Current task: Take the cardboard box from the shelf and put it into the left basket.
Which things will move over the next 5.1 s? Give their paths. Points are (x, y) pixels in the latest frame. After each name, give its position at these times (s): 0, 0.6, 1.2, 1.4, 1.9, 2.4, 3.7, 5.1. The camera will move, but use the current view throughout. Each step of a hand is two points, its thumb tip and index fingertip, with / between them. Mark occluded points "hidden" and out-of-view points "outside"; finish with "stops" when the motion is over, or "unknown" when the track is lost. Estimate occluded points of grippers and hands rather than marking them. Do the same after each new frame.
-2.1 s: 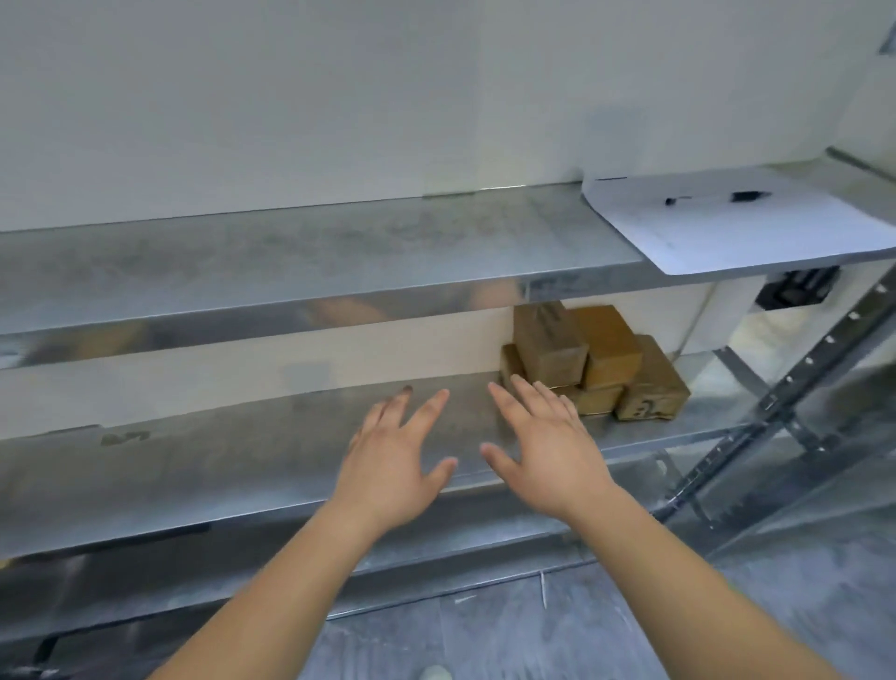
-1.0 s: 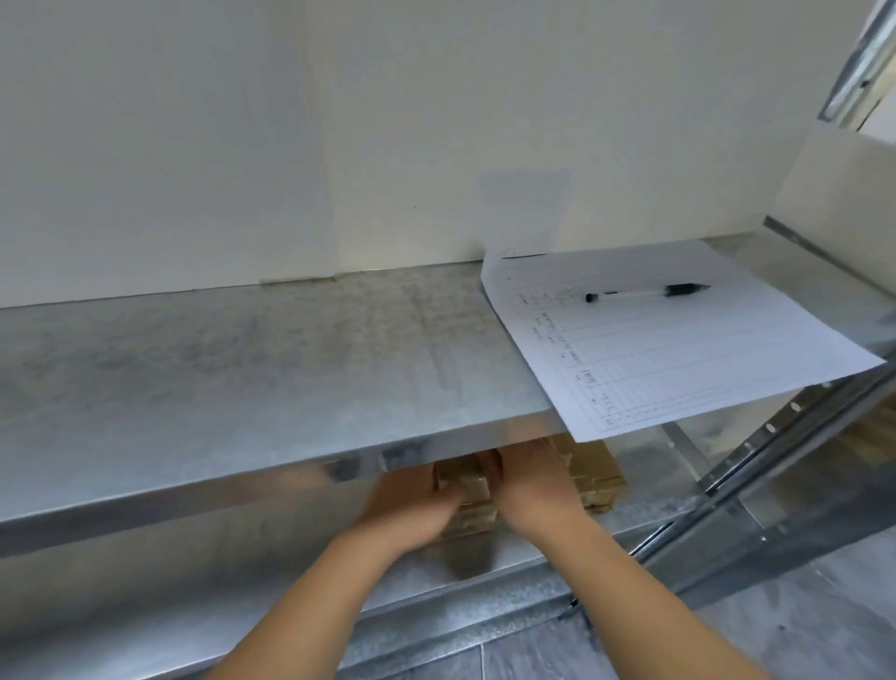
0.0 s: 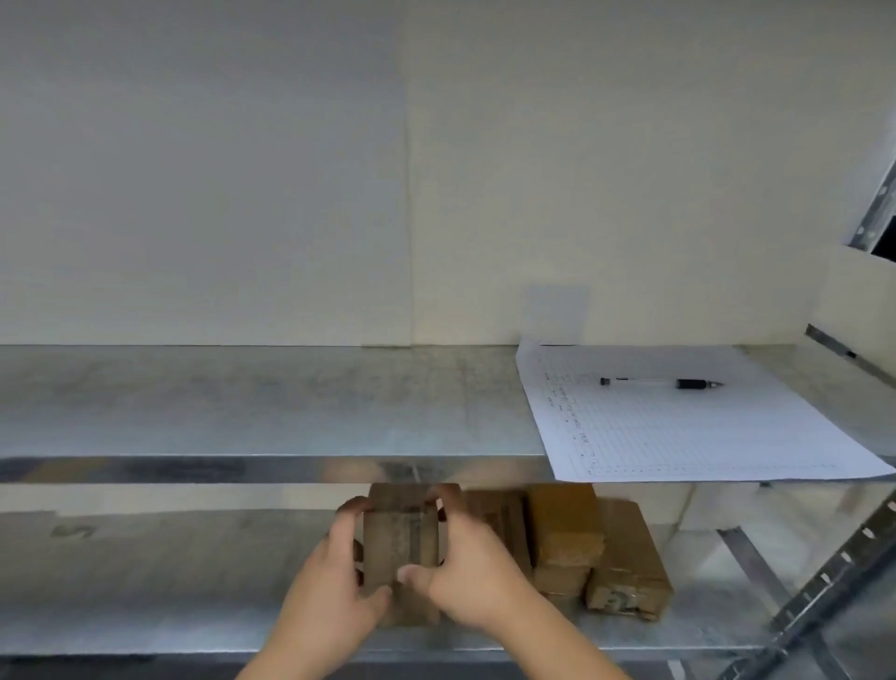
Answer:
small brown cardboard box with yellow note and barcode label: (402, 550) outside outside outside outside hidden hidden hidden
left hand: (392, 596)/(378, 500) outside outside outside outside unknown
right hand: (394, 569)/(409, 507) outside/(20, 580) outside outside outside unknown

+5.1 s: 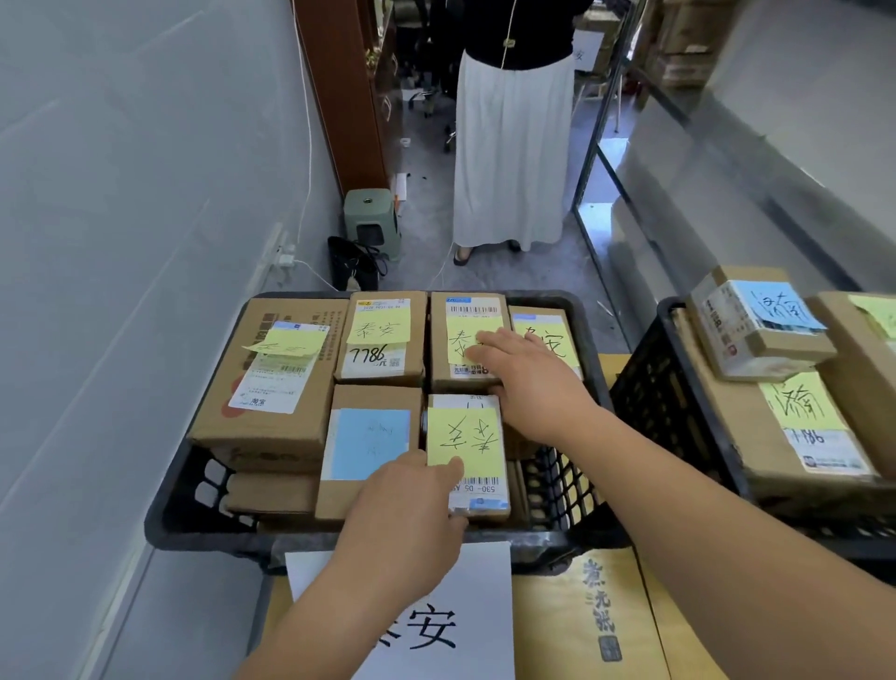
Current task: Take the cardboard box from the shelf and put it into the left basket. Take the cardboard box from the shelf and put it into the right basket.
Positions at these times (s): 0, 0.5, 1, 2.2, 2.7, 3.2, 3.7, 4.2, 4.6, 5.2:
left hand: (469, 494)/(466, 437) (472, 491)/(471, 441) (444, 491)/(446, 444) (520, 504)/(503, 409) outside/(824, 613) unknown
right hand: (500, 382)/(465, 337) (494, 379)/(464, 337) (495, 383)/(467, 341) (578, 472)/(577, 394) outside unknown

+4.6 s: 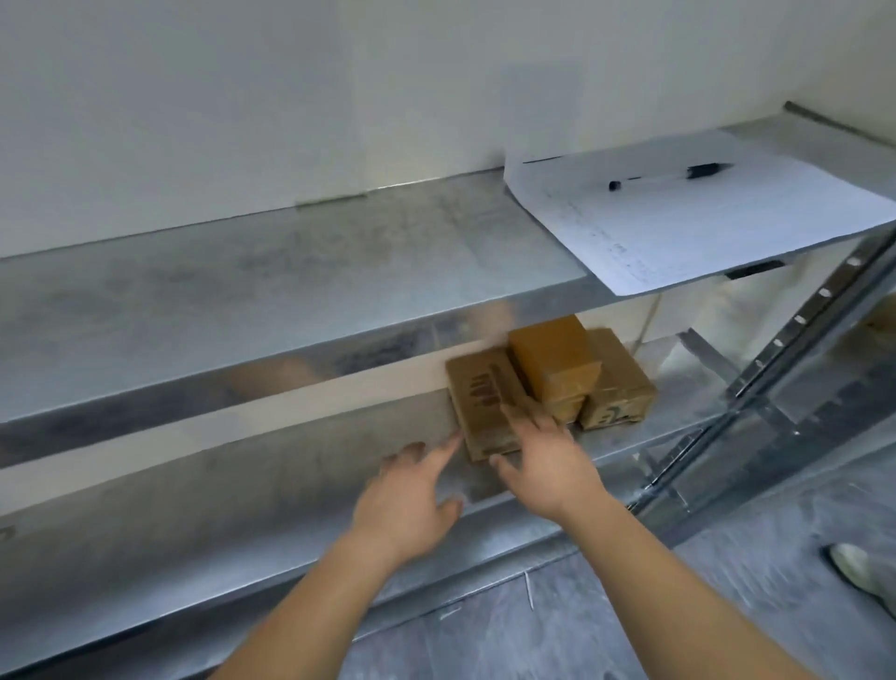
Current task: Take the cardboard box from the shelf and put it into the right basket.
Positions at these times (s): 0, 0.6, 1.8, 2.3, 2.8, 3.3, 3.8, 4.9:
flat brown cardboard box with blue note: (486, 400) (486, 412) outside hidden hidden hidden hidden hidden
left hand: (461, 496)/(456, 427) (484, 432)/(478, 429) outside unknown
right hand: (493, 454)/(504, 400) (509, 431)/(507, 434) outside unknown

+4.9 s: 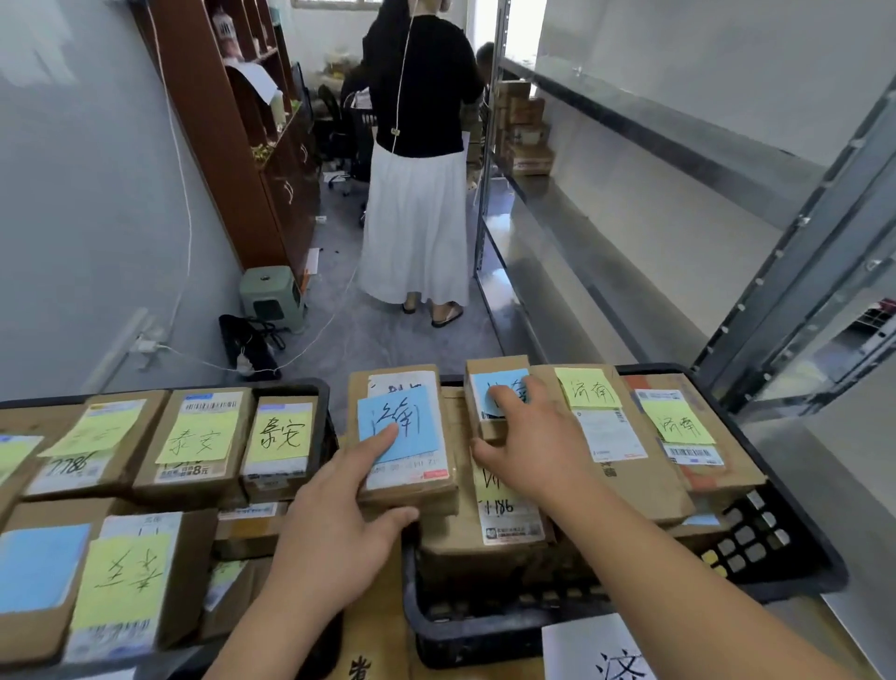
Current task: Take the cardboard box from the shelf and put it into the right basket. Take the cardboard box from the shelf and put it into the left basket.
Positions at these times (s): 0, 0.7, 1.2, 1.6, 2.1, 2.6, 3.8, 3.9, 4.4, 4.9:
flat brown cardboard box with blue note: (400, 436) (446, 410) (434, 419) stops
left hand: (414, 508)/(398, 423) (452, 462)/(443, 388) (459, 490)/(439, 383) (551, 536)/(534, 432) outside/(641, 562) outside unknown
right hand: (476, 436)/(493, 393) (521, 454)/(510, 386) (530, 470)/(527, 393) (581, 527)/(582, 437) (667, 667)/(701, 561) outside unknown

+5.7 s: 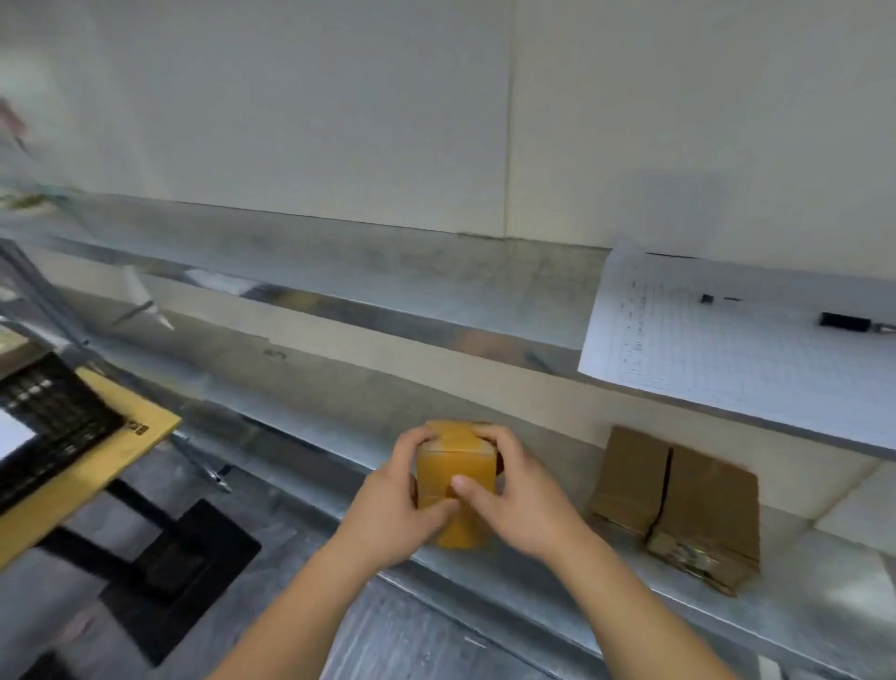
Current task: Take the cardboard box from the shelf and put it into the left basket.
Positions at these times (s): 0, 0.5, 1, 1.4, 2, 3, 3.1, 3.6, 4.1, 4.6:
orange-taped cardboard box with yellow note: (456, 481) (139, 573) outside outside outside outside outside outside outside outside
left hand: (457, 503)/(441, 437) (164, 587)/(101, 523) outside outside outside outside outside outside outside outside
right hand: (455, 477)/(472, 433) (173, 582)/(191, 471) outside outside outside outside outside outside outside outside

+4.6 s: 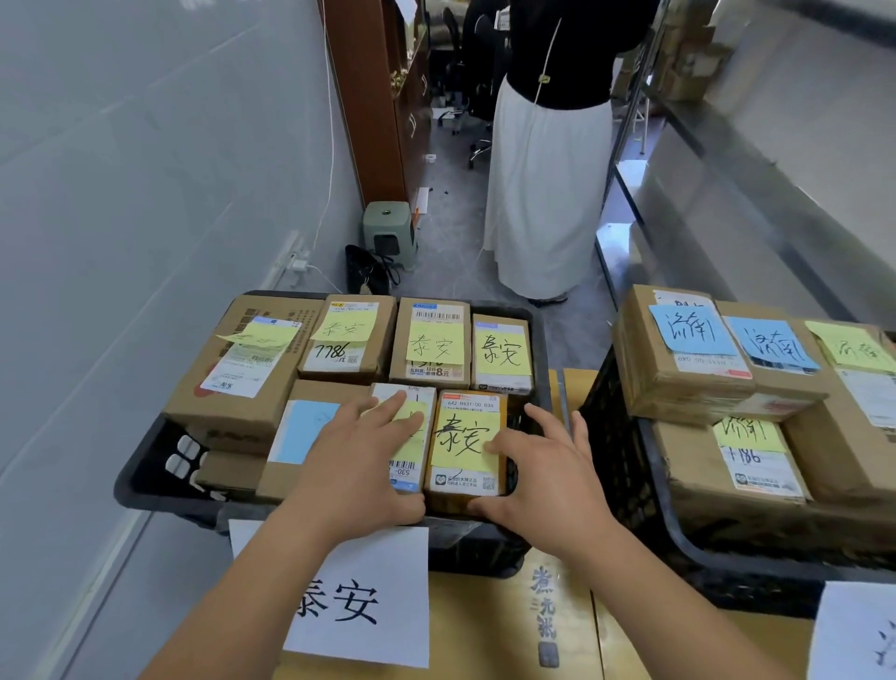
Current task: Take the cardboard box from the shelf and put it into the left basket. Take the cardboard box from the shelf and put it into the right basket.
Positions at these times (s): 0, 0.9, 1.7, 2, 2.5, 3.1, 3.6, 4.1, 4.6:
left hand: (426, 490)/(421, 401) (431, 485)/(420, 403) (418, 486)/(411, 453) (420, 504)/(416, 433) (420, 482)/(419, 409) outside/(616, 538) unknown
right hand: (465, 497)/(485, 440) (467, 501)/(478, 406) (474, 504)/(480, 419) (468, 500)/(479, 418) (479, 472)/(493, 410) (675, 657)/(702, 544) unknown

